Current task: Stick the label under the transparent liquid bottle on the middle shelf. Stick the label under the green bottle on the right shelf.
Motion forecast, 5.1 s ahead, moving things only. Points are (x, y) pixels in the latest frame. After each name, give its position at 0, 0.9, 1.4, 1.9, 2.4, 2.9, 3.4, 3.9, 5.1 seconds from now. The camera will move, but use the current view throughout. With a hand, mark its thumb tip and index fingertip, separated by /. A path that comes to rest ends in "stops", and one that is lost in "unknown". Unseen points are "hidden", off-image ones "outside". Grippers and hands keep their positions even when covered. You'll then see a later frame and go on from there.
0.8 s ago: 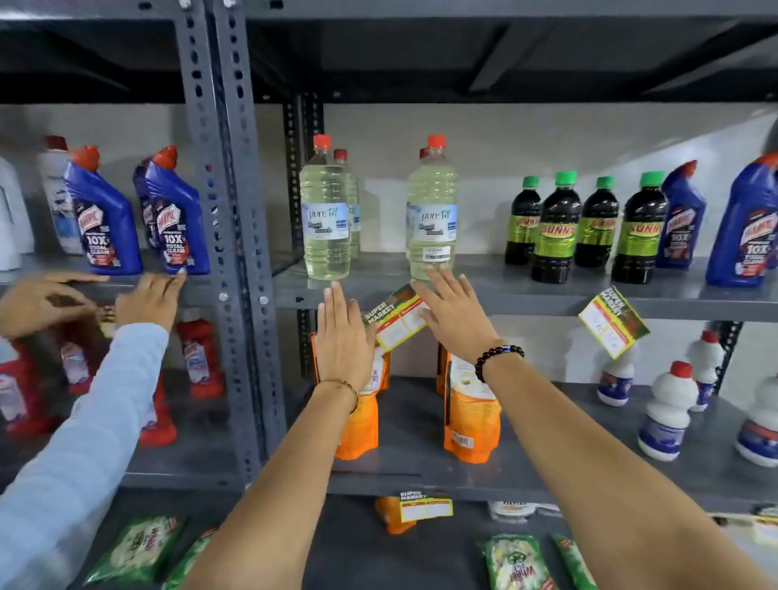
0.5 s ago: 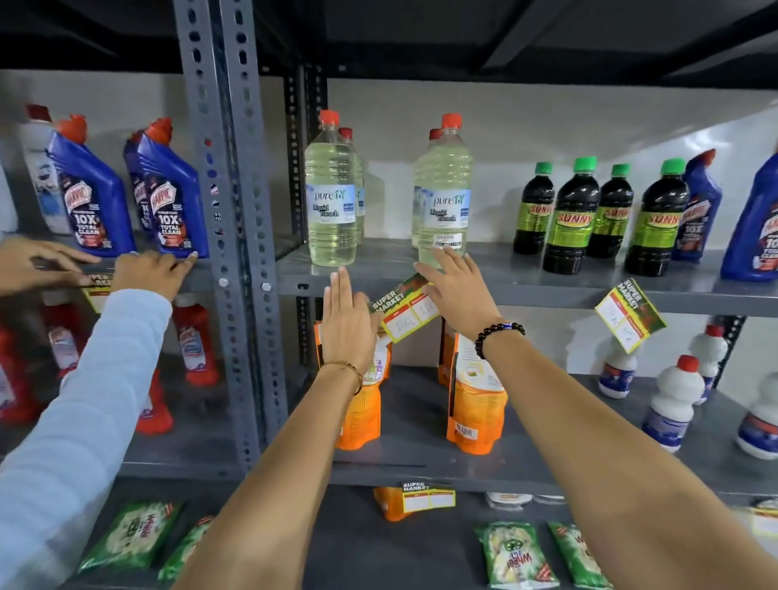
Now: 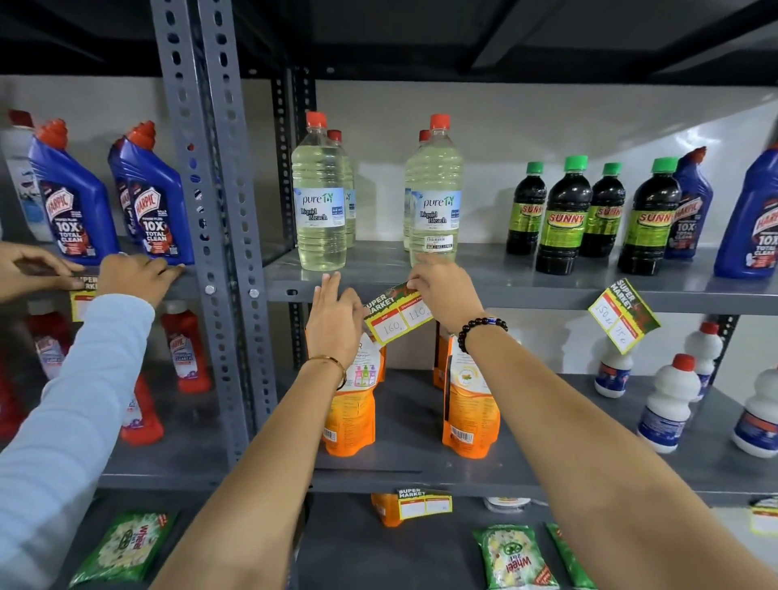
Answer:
yellow supermarket price label: (396, 315) (370, 307) (370, 308) (371, 307) (395, 309) stops
yellow supermarket price label: (624, 316) (624, 316) (624, 316) (624, 316) (624, 316) (624, 316) (626, 319) (651, 336) (643, 315)
left hand: (359, 303)/(354, 312) (339, 282)/(334, 287) (340, 284)/(336, 285) (361, 286)/(347, 283) (400, 290)/(387, 278) (620, 295)/(625, 263) (622, 278)/(619, 285) (624, 308)/(626, 316) (628, 293)/(615, 282)
right hand: (414, 277)/(414, 283) (406, 288)/(401, 298) (398, 287)/(403, 286) (381, 284)/(386, 286) (446, 291)/(450, 270) (670, 334)/(678, 328) (652, 328)/(649, 328) (696, 318)/(684, 319) (670, 295)/(674, 286)

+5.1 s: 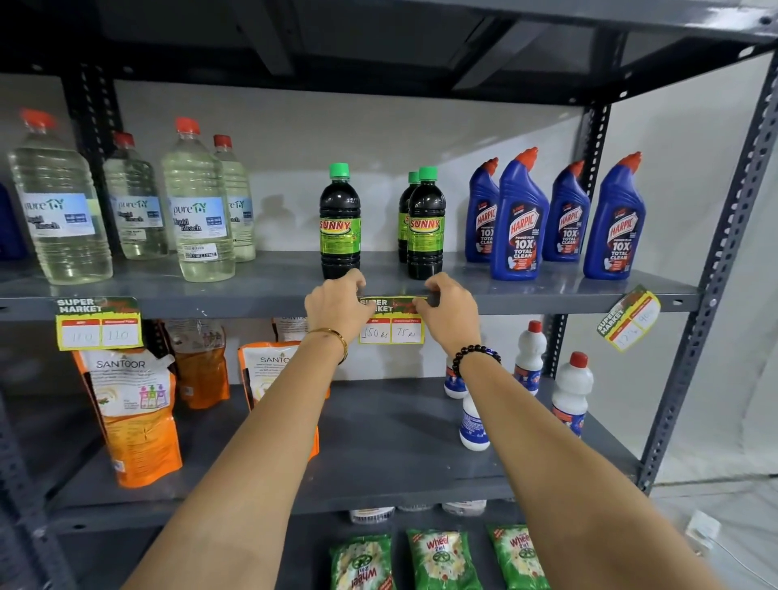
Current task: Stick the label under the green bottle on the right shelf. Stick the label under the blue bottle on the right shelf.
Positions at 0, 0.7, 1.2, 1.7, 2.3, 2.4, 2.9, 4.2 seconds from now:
yellow supermarket price label: (628, 319) (628, 319) (628, 319) (626, 324) (626, 320) (620, 320) (599, 315) (595, 320)
left hand: (374, 299)/(366, 288) (387, 298)/(367, 292) (529, 322)/(507, 297) (615, 325)/(588, 319) (597, 309)/(591, 313) (589, 304)/(590, 312) (577, 292)/(568, 293) (594, 293)/(569, 288)
right hand: (416, 299)/(424, 289) (405, 295)/(419, 291) (567, 309)/(560, 288) (646, 293)/(632, 279) (645, 299)/(646, 303) (639, 303)/(641, 307) (627, 296)/(625, 304) (616, 295)/(615, 293)

